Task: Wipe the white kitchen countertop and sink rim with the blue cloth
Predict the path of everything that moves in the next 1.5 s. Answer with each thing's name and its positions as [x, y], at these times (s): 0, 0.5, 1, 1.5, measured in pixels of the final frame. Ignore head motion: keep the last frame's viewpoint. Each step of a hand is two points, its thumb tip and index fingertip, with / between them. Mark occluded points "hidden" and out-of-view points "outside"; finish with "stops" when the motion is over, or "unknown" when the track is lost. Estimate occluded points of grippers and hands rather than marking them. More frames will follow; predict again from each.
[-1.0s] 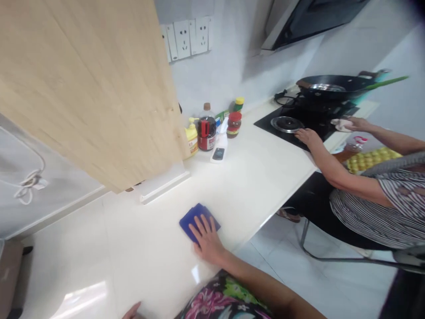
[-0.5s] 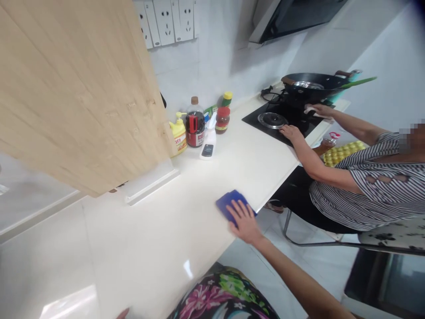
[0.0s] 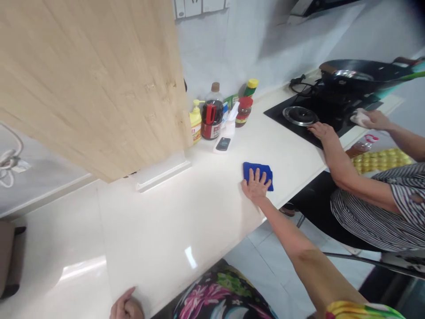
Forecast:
blue cloth: [258, 176] [172, 219] [216, 239] [169, 278]
right hand: [245, 181]/[252, 170] [168, 242]/[163, 222] [229, 254]/[210, 251] [184, 300]/[164, 300]

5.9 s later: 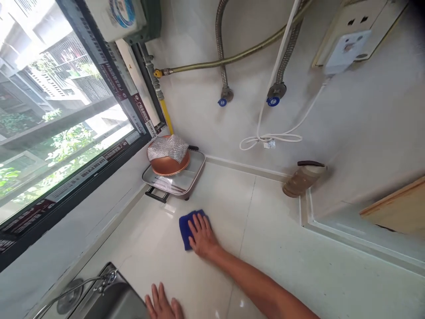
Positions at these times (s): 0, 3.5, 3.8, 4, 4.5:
blue cloth: [193, 229] [226, 207] [228, 247] [232, 266] [240, 271]
right hand: [188, 239]/[189, 221] [219, 213]/[223, 200] [222, 258]/[223, 236] [229, 277]/[227, 253] outside

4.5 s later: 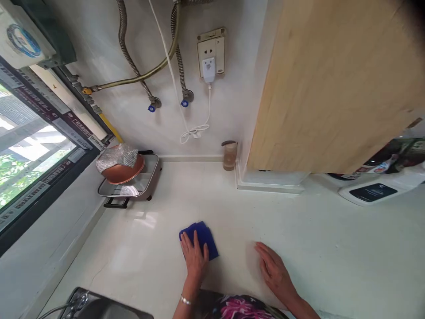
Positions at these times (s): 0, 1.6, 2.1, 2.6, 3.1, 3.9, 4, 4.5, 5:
blue cloth: [200, 242] [168, 179] [172, 171] [200, 184] [236, 220] [194, 245] [179, 246] [151, 243] [200, 210]
left hand: [201, 246]/[193, 233] [173, 177]/[169, 171] [178, 170]/[174, 164] [207, 185]/[204, 175] [243, 225]/[244, 210] [199, 248]/[198, 232] [183, 248]/[181, 233] [159, 236]/[151, 228] [209, 210]/[203, 198]

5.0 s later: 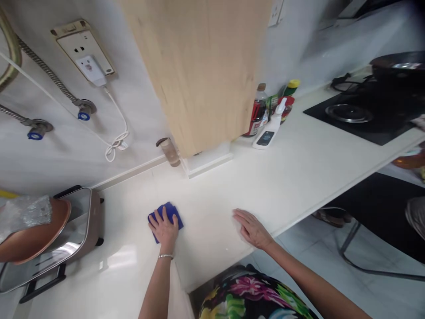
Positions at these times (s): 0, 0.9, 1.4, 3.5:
blue cloth: [165, 222] [220, 246] [199, 214] [235, 170]
left hand: [173, 216]/[163, 208] [228, 249]/[226, 231] [207, 214]/[201, 202] [166, 225]/[157, 218]
right hand: [244, 227]/[233, 216] [244, 226]/[233, 215] [244, 226]/[233, 215] [224, 173]/[226, 164]

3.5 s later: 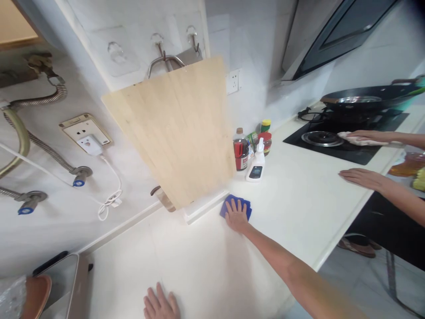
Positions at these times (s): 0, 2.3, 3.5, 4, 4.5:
blue cloth: [236, 208] hidden [260, 270] [307, 239] [299, 237]

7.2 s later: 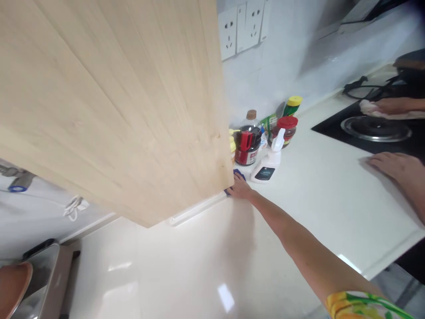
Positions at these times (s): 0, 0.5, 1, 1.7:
blue cloth: [236, 180] [239, 202] [219, 270] [190, 254]
right hand: [227, 189]/[223, 181] [231, 210]/[228, 196] [221, 284]/[205, 267] [189, 270]/[178, 253]

